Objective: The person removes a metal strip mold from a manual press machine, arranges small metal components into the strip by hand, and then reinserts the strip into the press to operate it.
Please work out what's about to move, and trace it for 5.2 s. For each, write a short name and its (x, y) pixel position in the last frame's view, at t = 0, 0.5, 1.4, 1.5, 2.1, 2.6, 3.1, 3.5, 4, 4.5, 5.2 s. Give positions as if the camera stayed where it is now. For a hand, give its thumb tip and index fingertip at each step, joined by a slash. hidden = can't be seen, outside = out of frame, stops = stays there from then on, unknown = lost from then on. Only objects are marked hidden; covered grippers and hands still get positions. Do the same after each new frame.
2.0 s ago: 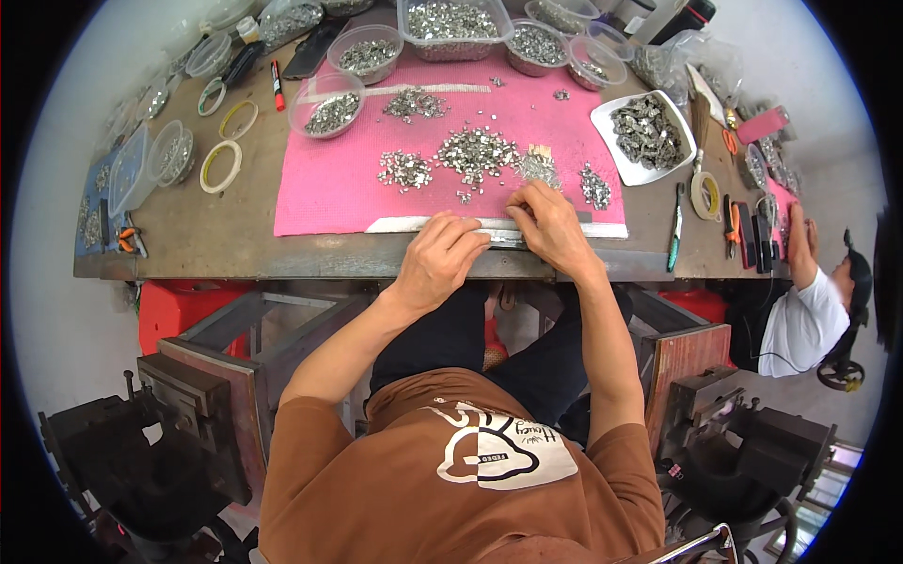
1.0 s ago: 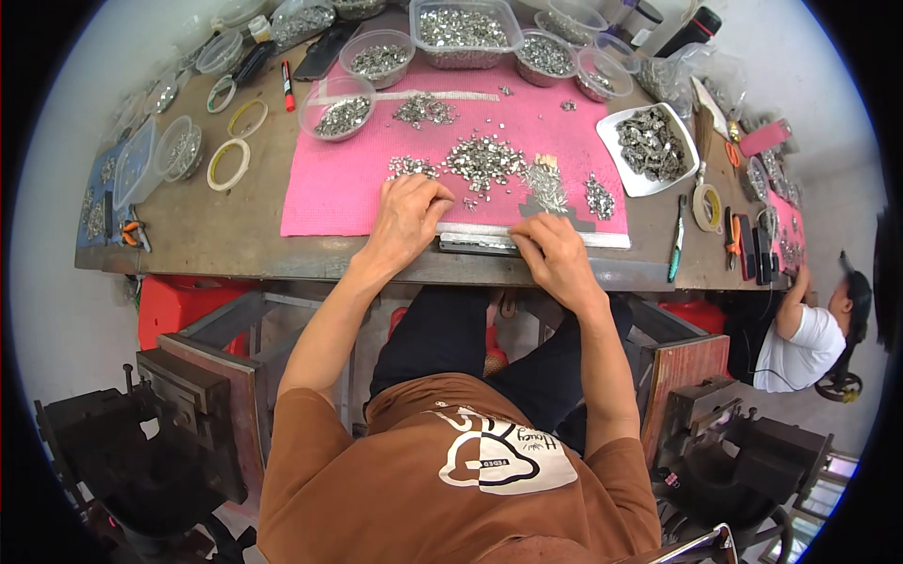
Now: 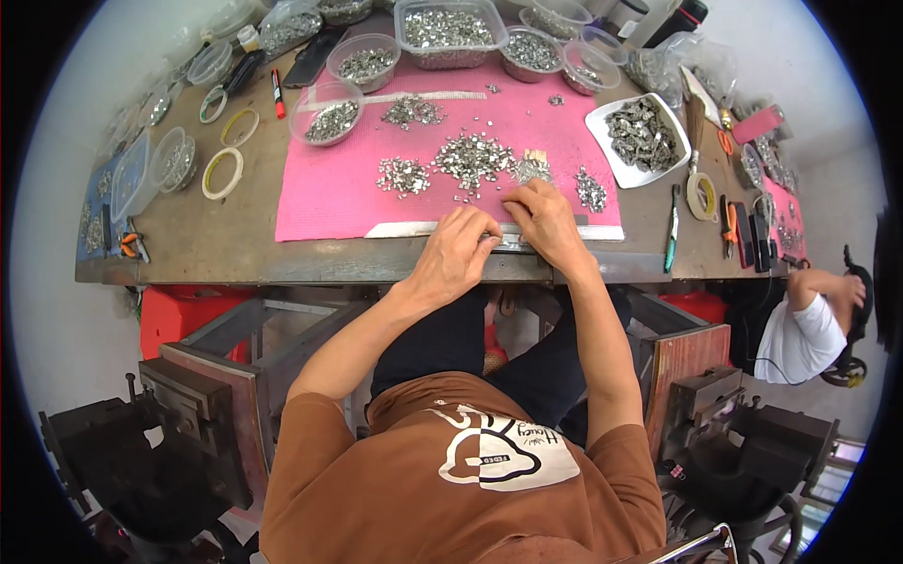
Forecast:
long metal strip mold: (502, 243) (509, 244) (468, 242) (470, 241) (595, 300) (698, 409) (690, 409) (692, 418) stops
large dark press handwheel: (762, 536) (762, 536) (762, 536) (762, 536) (762, 536) (762, 536) (762, 536) (762, 536) (795, 515) (771, 530) (754, 542)
left hand: (492, 240)/(491, 233) (501, 246)/(502, 238) (443, 254)/(436, 215) (427, 252)/(418, 212) (559, 281)/(570, 262) (709, 376)/(721, 375) (711, 399)/(719, 390) (666, 444)/(708, 404) (672, 440)/(714, 405) stops
right hand: (510, 205)/(512, 198) (528, 225)/(532, 220) (516, 270)/(524, 226) (514, 273)/(521, 228) (605, 353)/(637, 330) (672, 436)/(685, 449) (672, 427)/(685, 436) outside outside unknown

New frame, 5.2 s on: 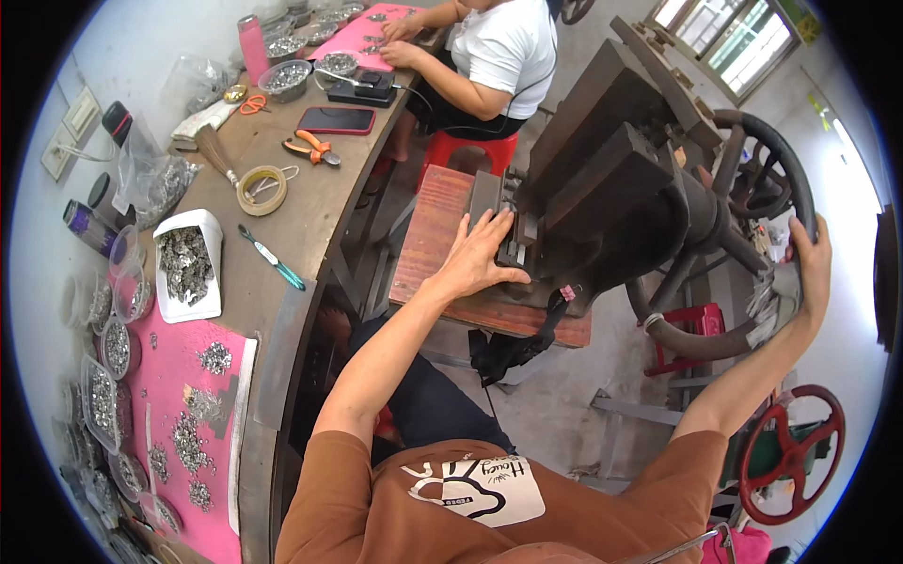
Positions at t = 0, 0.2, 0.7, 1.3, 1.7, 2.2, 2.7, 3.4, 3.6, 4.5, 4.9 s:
long metal strip mold: (516, 243) (515, 239) (511, 230) (511, 236) (465, 277) (273, 410) (251, 450) (244, 448) stops
right hand: (793, 216)/(795, 214) (744, 308)/(766, 310) (807, 191)/(831, 179) (810, 196)/(817, 180) (743, 317)/(743, 293) unknown

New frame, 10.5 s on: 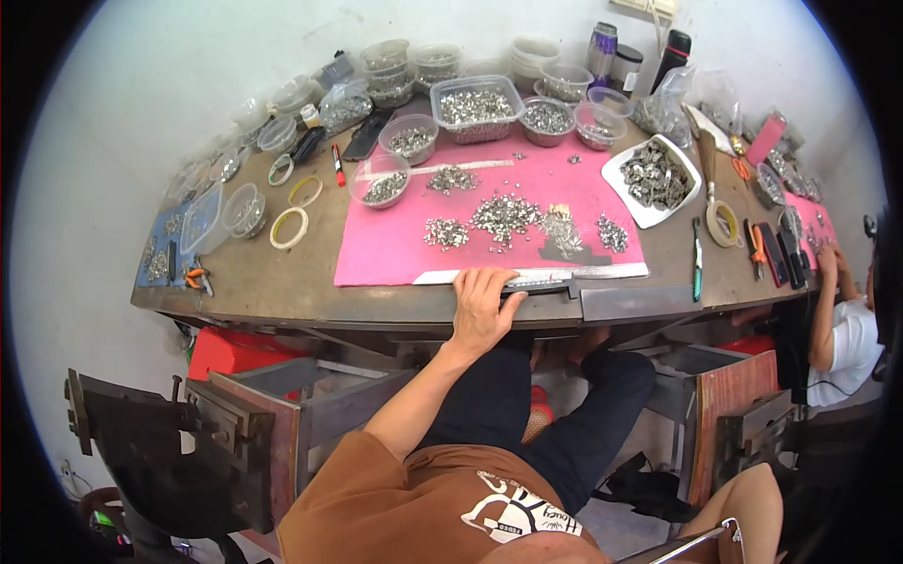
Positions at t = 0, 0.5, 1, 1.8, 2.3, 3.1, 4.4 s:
long metal strip mold: (528, 288) (527, 292) (539, 286) (550, 291) (545, 289) (520, 286) (524, 290)
left hand: (521, 297)/(513, 276) (521, 300)/(513, 279) (527, 296)/(519, 275) (524, 299)/(526, 280) (534, 298)/(533, 278) (510, 301)/(503, 273) (511, 301)/(509, 281)

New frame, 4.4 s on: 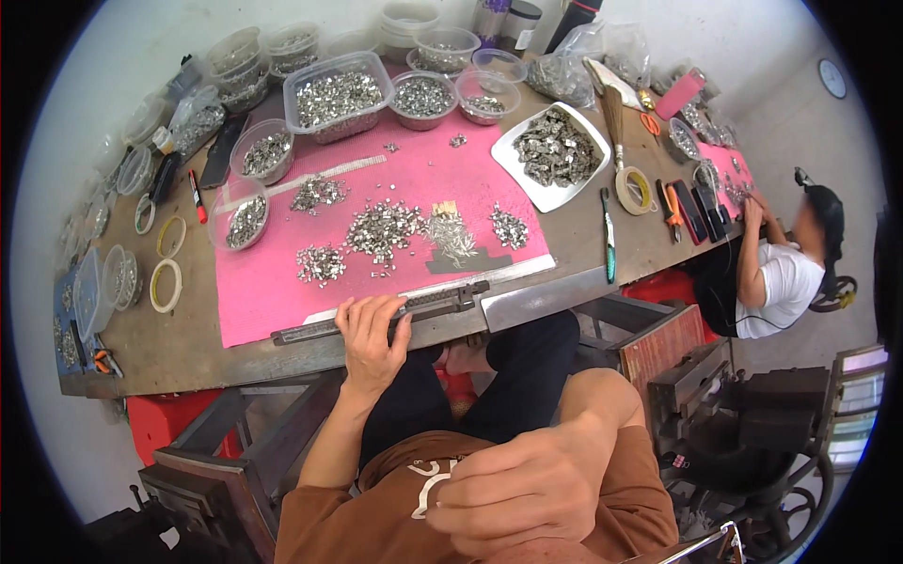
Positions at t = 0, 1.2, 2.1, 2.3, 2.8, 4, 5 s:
long metal strip mold: (416, 305) (414, 306) (414, 305) (414, 306) (406, 307) hidden (395, 306)
left hand: (405, 317)/(398, 300) (405, 317)/(401, 299) (415, 321)/(399, 293) (418, 323)/(400, 290) (396, 326)/(376, 299) unknown
right hand: (484, 547)/(453, 530) (469, 215)/(465, 210) (475, 251)/(478, 247) (467, 291)/(471, 284) (462, 293)/(461, 286) (493, 200)/(498, 197) (458, 296)/(450, 286)

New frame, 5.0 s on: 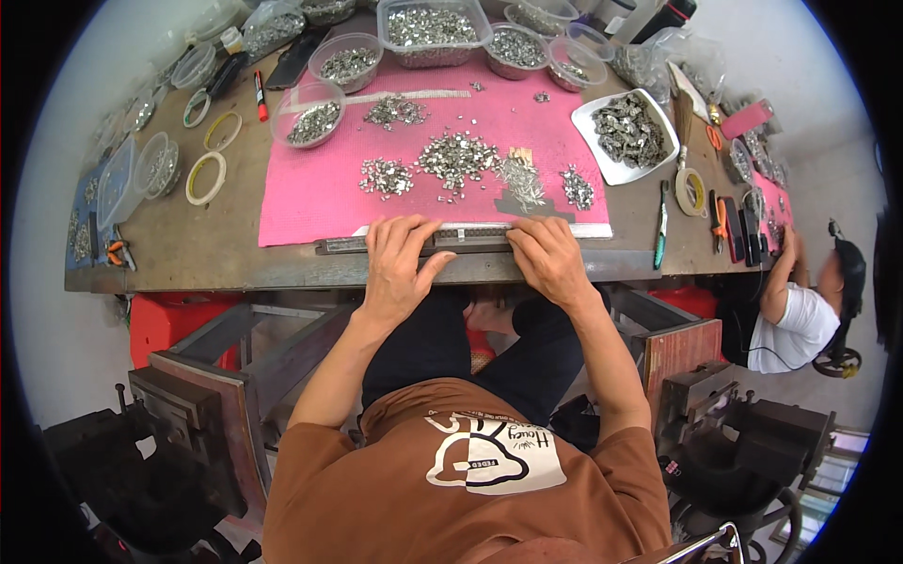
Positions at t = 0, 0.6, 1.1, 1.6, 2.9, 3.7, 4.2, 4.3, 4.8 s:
long metal strip mold: (451, 238) (452, 241) (427, 243) (427, 243) (448, 241) (432, 243) stops
left hand: (445, 253)/(429, 218) (467, 249)/(430, 196) (380, 197)/(377, 191) (387, 199)/(384, 192) (457, 237)/(459, 228) (416, 190)/(416, 181) stops
right hand: (518, 243)/(515, 230) (517, 240)/(517, 224) (448, 198)/(441, 190) (434, 192)/(435, 187) (488, 244)/(486, 234) (429, 180)/(431, 173) (496, 231)/(499, 225) (494, 236)/(498, 230) (484, 227)/(483, 220)

